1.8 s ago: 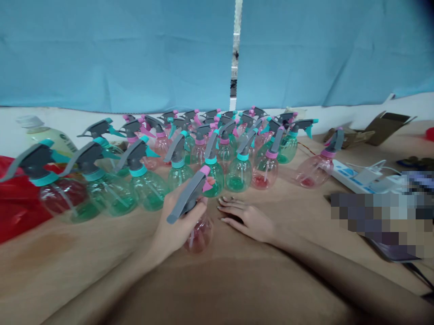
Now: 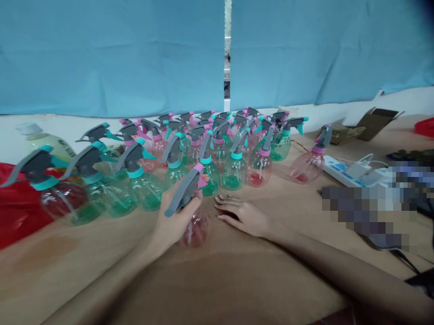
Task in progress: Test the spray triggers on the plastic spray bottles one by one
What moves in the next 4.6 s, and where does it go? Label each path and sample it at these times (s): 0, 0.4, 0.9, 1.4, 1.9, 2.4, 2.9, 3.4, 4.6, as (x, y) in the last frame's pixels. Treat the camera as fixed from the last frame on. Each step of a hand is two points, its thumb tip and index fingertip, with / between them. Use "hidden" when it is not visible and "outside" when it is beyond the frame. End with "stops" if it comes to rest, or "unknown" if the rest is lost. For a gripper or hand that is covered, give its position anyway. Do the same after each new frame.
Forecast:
left hand: (200, 194)/(206, 181) (200, 195)/(205, 182) (200, 194)/(203, 189) (198, 195)/(206, 192) (198, 200)/(201, 198) (199, 198)/(202, 196) (197, 201)/(206, 182) (198, 202)/(208, 179) (195, 199)/(197, 200)

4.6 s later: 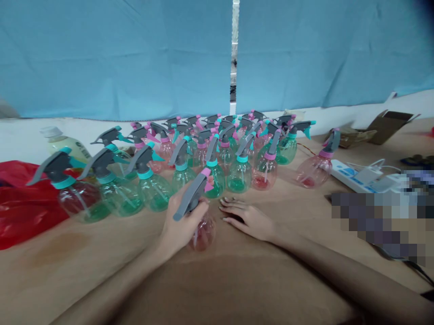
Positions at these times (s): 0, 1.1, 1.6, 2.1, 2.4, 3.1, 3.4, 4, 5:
pink spray bottle with grey trigger head: (199, 215) (199, 215) (197, 217) (197, 216) (205, 216) (295, 207) (306, 191) (294, 162) (292, 162)
left hand: (202, 201)/(204, 202) (204, 200)/(206, 197) (202, 202)/(203, 201) (202, 199)/(206, 196) (213, 197)/(217, 186) (322, 206)/(303, 175) (300, 215)/(289, 181) (283, 230)/(281, 212) (288, 217)/(289, 203)
right hand: (227, 222)/(218, 210) (227, 222)/(218, 210) (227, 222)/(218, 210) (227, 224)/(219, 211) (229, 245)/(222, 210) (283, 236)/(277, 207) (303, 208)/(303, 186) (291, 170)/(300, 158) (326, 148)/(328, 141)

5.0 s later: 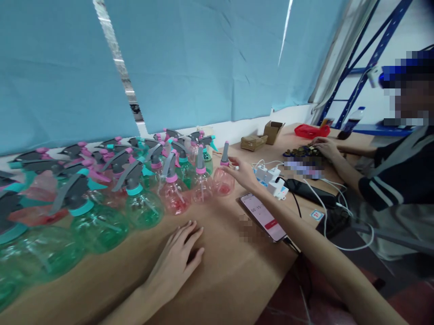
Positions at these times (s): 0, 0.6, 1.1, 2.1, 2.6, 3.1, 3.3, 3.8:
pink spray bottle with grey trigger head: (224, 172) (229, 187) (122, 286) outside outside outside outside outside
left hand: (200, 249)/(202, 230) (196, 249)/(201, 238) (107, 300)/(105, 241) (16, 317)/(51, 264) (11, 318)/(40, 297) (9, 323)/(56, 268) (17, 317)/(60, 264) (27, 311)/(56, 279)
right hand: (222, 167)/(226, 159) (225, 182)/(227, 175) (104, 304)/(109, 282) (112, 322)/(113, 282) (115, 316)/(112, 280) (117, 313)/(110, 280) (118, 311)/(111, 279) (118, 309)/(114, 278)

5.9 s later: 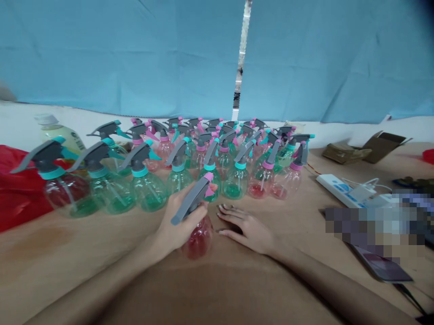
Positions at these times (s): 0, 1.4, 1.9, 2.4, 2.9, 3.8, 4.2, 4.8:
left hand: (204, 205)/(213, 192) (203, 203)/(209, 201) (203, 202)/(208, 202) (203, 202)/(211, 199) (205, 202)/(212, 195) (204, 202)/(208, 203) (204, 203)/(209, 205) (205, 201)/(210, 200)

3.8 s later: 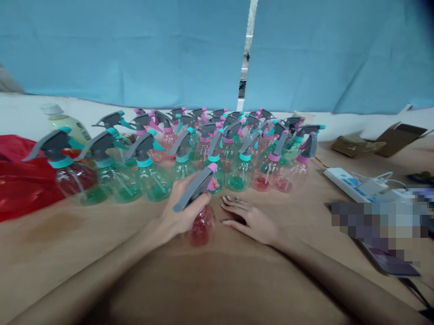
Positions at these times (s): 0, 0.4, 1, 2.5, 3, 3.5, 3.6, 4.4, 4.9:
pink spray bottle with grey trigger head: (198, 209) (196, 210) (197, 209) (198, 209) (197, 209) (204, 210) (211, 209) (318, 204) (329, 177)
left hand: (206, 192)/(210, 194) (206, 193)/(211, 195) (208, 191)/(212, 191) (207, 191)/(211, 192) (207, 191)/(215, 182) (213, 189)/(220, 180) (222, 189)/(226, 179) (273, 218)/(266, 191) (253, 211)/(253, 199)

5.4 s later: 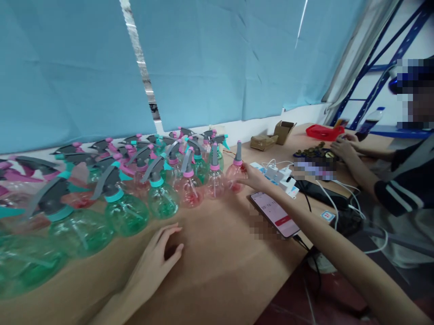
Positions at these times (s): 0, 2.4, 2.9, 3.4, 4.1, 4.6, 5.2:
green spray bottle with grey trigger head: hidden hidden outside (54, 321) (50, 317) (52, 314) (50, 310)
right hand: (235, 180)/(237, 164) outside outside/(92, 291) outside/(107, 260) outside/(117, 263) (142, 303)/(138, 260) (143, 293)/(138, 261)

